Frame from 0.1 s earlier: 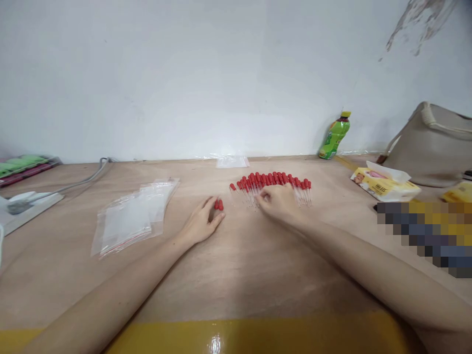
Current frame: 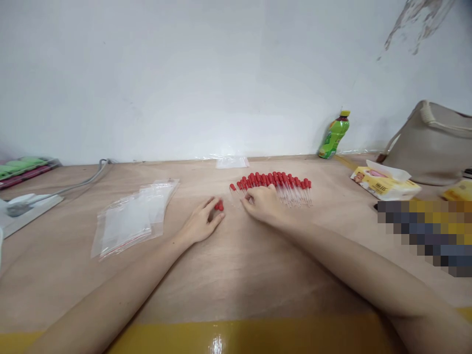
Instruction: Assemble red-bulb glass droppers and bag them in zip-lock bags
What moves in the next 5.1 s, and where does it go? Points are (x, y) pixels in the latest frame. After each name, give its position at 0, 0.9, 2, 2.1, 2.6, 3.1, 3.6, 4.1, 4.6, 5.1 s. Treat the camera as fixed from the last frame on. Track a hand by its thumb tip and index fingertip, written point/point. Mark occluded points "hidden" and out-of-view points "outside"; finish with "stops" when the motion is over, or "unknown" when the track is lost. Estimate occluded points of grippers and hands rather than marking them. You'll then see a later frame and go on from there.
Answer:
red rubber bulb: (217, 206) (210, 203) (232, 218) (233, 221) (231, 221) (233, 227) (232, 221) (309, 183) stops
glass dropper tube: hidden (250, 204) (246, 220) (246, 223) (245, 221) (246, 227) (244, 220) (308, 196) hidden hidden
left hand: (223, 214)/(222, 198) (212, 204)/(214, 202) (234, 220)/(236, 220) (234, 223)/(238, 223) (236, 226)/(238, 223) (238, 231)/(242, 225) (233, 224)/(236, 210) (226, 217)/(233, 205) (227, 217)/(223, 214) (216, 213)/(219, 209)
right hand: (244, 197)/(248, 202) (252, 204)/(252, 205) (254, 225)/(249, 225) (255, 225)/(249, 226) (252, 224)/(250, 224) (251, 226)/(247, 229) (247, 220)/(248, 223) (305, 184)/(305, 186) (261, 191)/(262, 194) (226, 194)/(229, 191)

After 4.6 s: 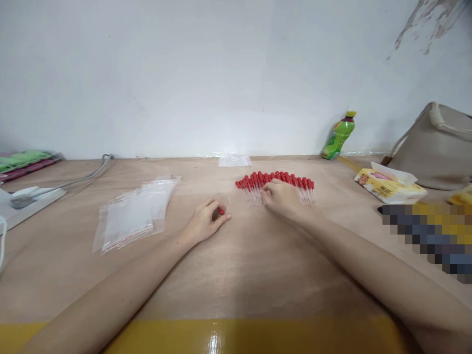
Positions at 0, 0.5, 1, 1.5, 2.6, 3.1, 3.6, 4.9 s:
red rubber bulb: (221, 211) (216, 209) (227, 211) (232, 214) (232, 219) (231, 223) (233, 226) (309, 182)
glass dropper tube: hidden hidden (257, 209) (247, 214) (248, 217) (247, 223) (246, 225) (310, 196)
left hand: (229, 215)/(224, 213) (217, 212)/(221, 207) (232, 215)/(231, 211) (236, 217)/(239, 213) (237, 224)/(238, 219) (238, 227)/(240, 224) (238, 229)/(241, 225) (228, 221)/(229, 209)
right hand: (263, 190)/(264, 193) (227, 193)/(231, 190) (264, 213)/(259, 212) (256, 219)/(248, 216) (258, 220)/(251, 217) (255, 224)/(250, 226) (251, 225)/(251, 231) (303, 185)/(309, 194)

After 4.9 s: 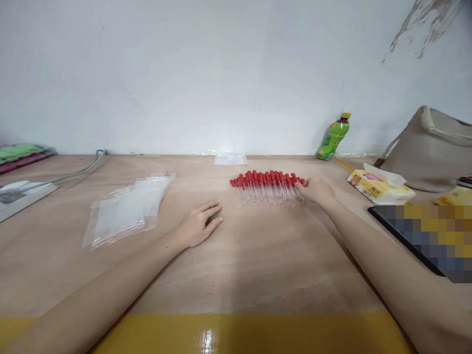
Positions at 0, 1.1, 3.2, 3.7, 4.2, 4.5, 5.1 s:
red-bulb glass dropper: hidden hidden hidden (258, 181) (255, 177) (269, 202) (240, 226)
right hand: (297, 185)/(303, 194) (261, 202)/(267, 207) (250, 249)/(243, 246) (254, 173)/(254, 172) (252, 162)/(253, 163) (281, 182)/(282, 187) (253, 228)/(255, 225)

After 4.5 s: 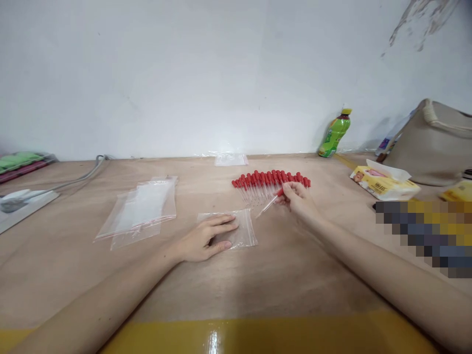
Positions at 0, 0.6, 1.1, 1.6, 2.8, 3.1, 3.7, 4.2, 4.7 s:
red-bulb glass dropper: (271, 202) (244, 228) (236, 230) (229, 233) stops
red-bulb glass dropper: hidden hidden hidden hidden (262, 183) (271, 203) (233, 226) stops
red-bulb glass dropper: hidden hidden hidden hidden (237, 191) (237, 191) (237, 191) (253, 192) (267, 194)
left hand: (228, 245)/(240, 225) (231, 241)/(238, 216) (223, 241)/(232, 223) (220, 241)/(232, 229) (218, 239)/(230, 230) (219, 239)/(229, 220) (219, 240)/(229, 218) (218, 239)/(229, 226) (218, 239)/(229, 221)
right hand: (283, 181)/(284, 186) (257, 229)/(259, 225) (249, 232)/(253, 227) (253, 220)/(249, 226) (258, 175)/(261, 170) (273, 198)/(277, 196) (252, 225)/(244, 225) (233, 186)/(232, 183) (271, 177)/(270, 172)

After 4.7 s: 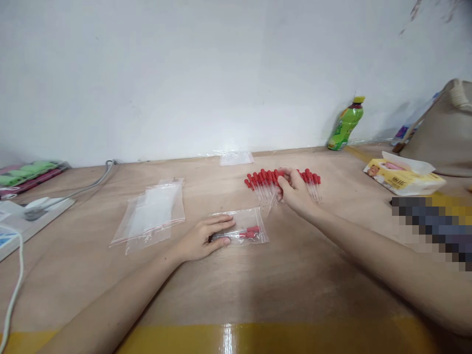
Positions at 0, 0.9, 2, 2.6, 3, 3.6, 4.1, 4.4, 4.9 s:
red-bulb glass dropper: (275, 195) (244, 226) (239, 232) stops
red-bulb glass dropper: hidden hidden hidden (277, 202) (258, 216) (244, 224) (240, 228) stops
red-bulb glass dropper: hidden hidden hidden (252, 190) (252, 190) (252, 190) (252, 190) (260, 188) (276, 183)
right hand: (278, 176)/(277, 171) (256, 228)/(254, 225) (250, 182)/(251, 180) (275, 196)/(287, 184) (269, 209)/(268, 210) (256, 219)/(256, 221) (260, 194)/(259, 196) (244, 181)/(246, 179) (273, 169)/(277, 161)

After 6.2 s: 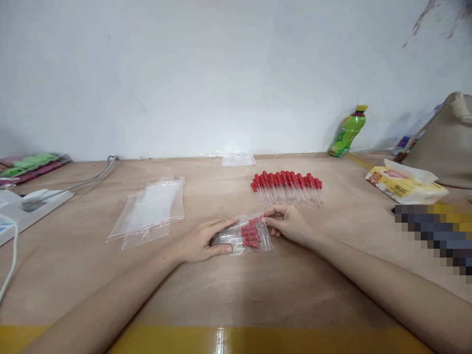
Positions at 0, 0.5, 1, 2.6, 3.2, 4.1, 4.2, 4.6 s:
clear zip-lock bag: (243, 234) (243, 233) (243, 234) (202, 194) stops
clear zip-lock bag: hidden hidden hidden (155, 209) (238, 257) (239, 230) stops
red-bulb glass dropper: hidden hidden hidden hidden (258, 194) (282, 206) (282, 207) (277, 208)
left hand: (231, 250)/(240, 219) (231, 250)/(239, 219) (229, 248)/(239, 222) (172, 201)/(173, 202) (231, 261)/(249, 241) (239, 243)/(246, 221) stops
right hand: (260, 220)/(263, 220) (262, 222)/(257, 223) (265, 220)/(264, 218) (269, 221)/(265, 222) (256, 185)/(261, 186) (275, 208)/(289, 187) (274, 207)/(290, 188) (278, 202)/(286, 195)

